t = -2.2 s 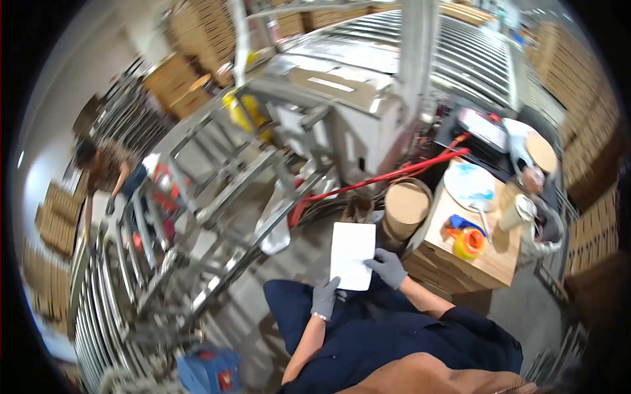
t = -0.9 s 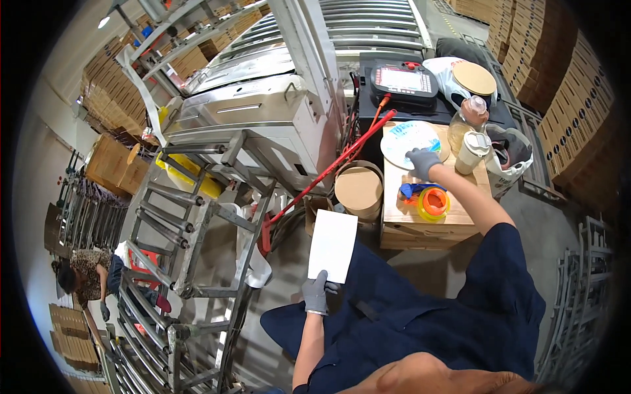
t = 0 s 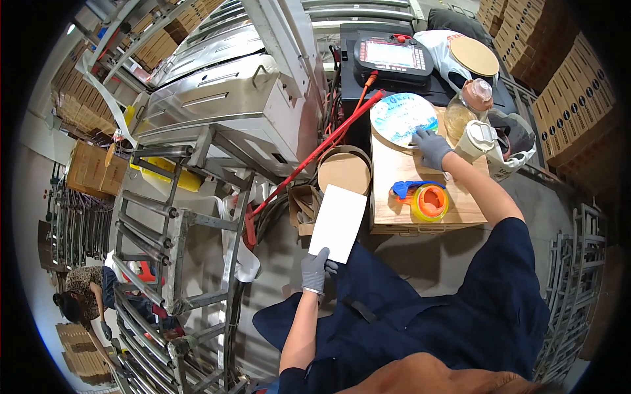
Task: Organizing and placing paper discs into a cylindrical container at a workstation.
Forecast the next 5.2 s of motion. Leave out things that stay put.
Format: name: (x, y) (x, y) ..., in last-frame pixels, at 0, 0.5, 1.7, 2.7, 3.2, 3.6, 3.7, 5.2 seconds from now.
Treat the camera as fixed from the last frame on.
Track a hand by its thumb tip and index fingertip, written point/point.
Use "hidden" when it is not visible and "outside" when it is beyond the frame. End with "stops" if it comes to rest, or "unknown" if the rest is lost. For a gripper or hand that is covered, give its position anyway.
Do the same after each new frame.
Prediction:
white paper sheet: (338, 224) (361, 177) (367, 129) (361, 134) (339, 146) (340, 160) (319, 170) (327, 176)
stack of brown paper discs: (473, 56) (473, 56) (473, 56) (473, 56) (473, 56) (473, 56) (470, 59) (323, 226)
left hand: (326, 250)/(331, 253) (345, 196)/(348, 198) (333, 193)/(334, 196) (353, 151)/(352, 152) (323, 170)/(319, 170) (322, 186)/(321, 183) (309, 197)/(306, 195) (302, 227)/(304, 224)
right hand: (425, 154)/(418, 137) (420, 149)/(413, 137) (421, 149)/(415, 139) (417, 151)/(413, 139) (416, 148)/(414, 140) (489, 72)/(489, 71) (485, 75)/(486, 79) (372, 230)/(369, 232)

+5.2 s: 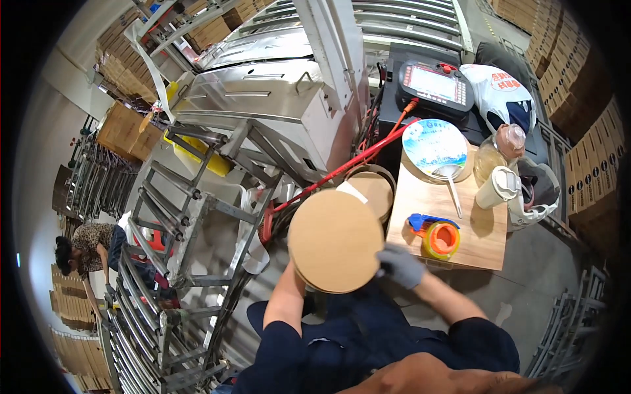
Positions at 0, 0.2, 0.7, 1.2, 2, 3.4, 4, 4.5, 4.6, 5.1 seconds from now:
white paper sheet: (351, 192) (363, 196) (336, 206) (339, 205) stops
stack of brown paper discs: (335, 240) (331, 213) (364, 202) (367, 198) (362, 201) stops
left hand: (316, 236)/(319, 233) (319, 219)/(324, 216) (345, 220)/(347, 218) (348, 217)/(350, 216) (304, 225)/(307, 225) (322, 327)/(317, 325) (321, 323)/(321, 320) (322, 323)/(322, 322) unknown
right hand: (380, 256)/(376, 257) (351, 237)/(348, 237) (369, 229)/(369, 228) (372, 225)/(373, 225) (363, 255)/(362, 258) (314, 318)/(314, 318) (310, 318)/(310, 318) (318, 312)/(317, 312) (320, 310)/(319, 310) (330, 304)/(327, 305)

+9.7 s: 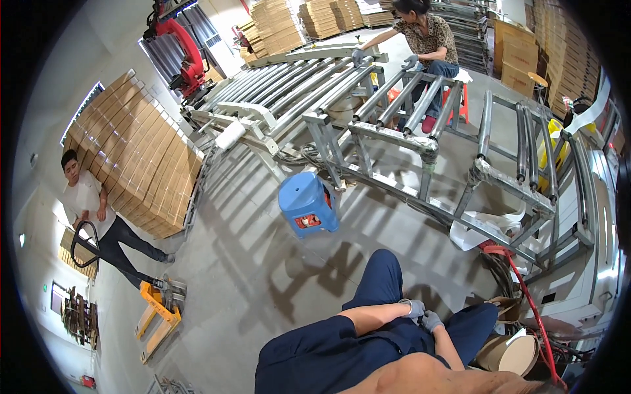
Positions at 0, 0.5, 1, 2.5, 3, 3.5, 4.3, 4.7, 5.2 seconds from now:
right hand: (421, 318)/(421, 317) (422, 317)/(420, 317) (421, 317)/(420, 316) (424, 322)/(426, 319) (408, 316)/(411, 316) (416, 318)/(418, 317) stops

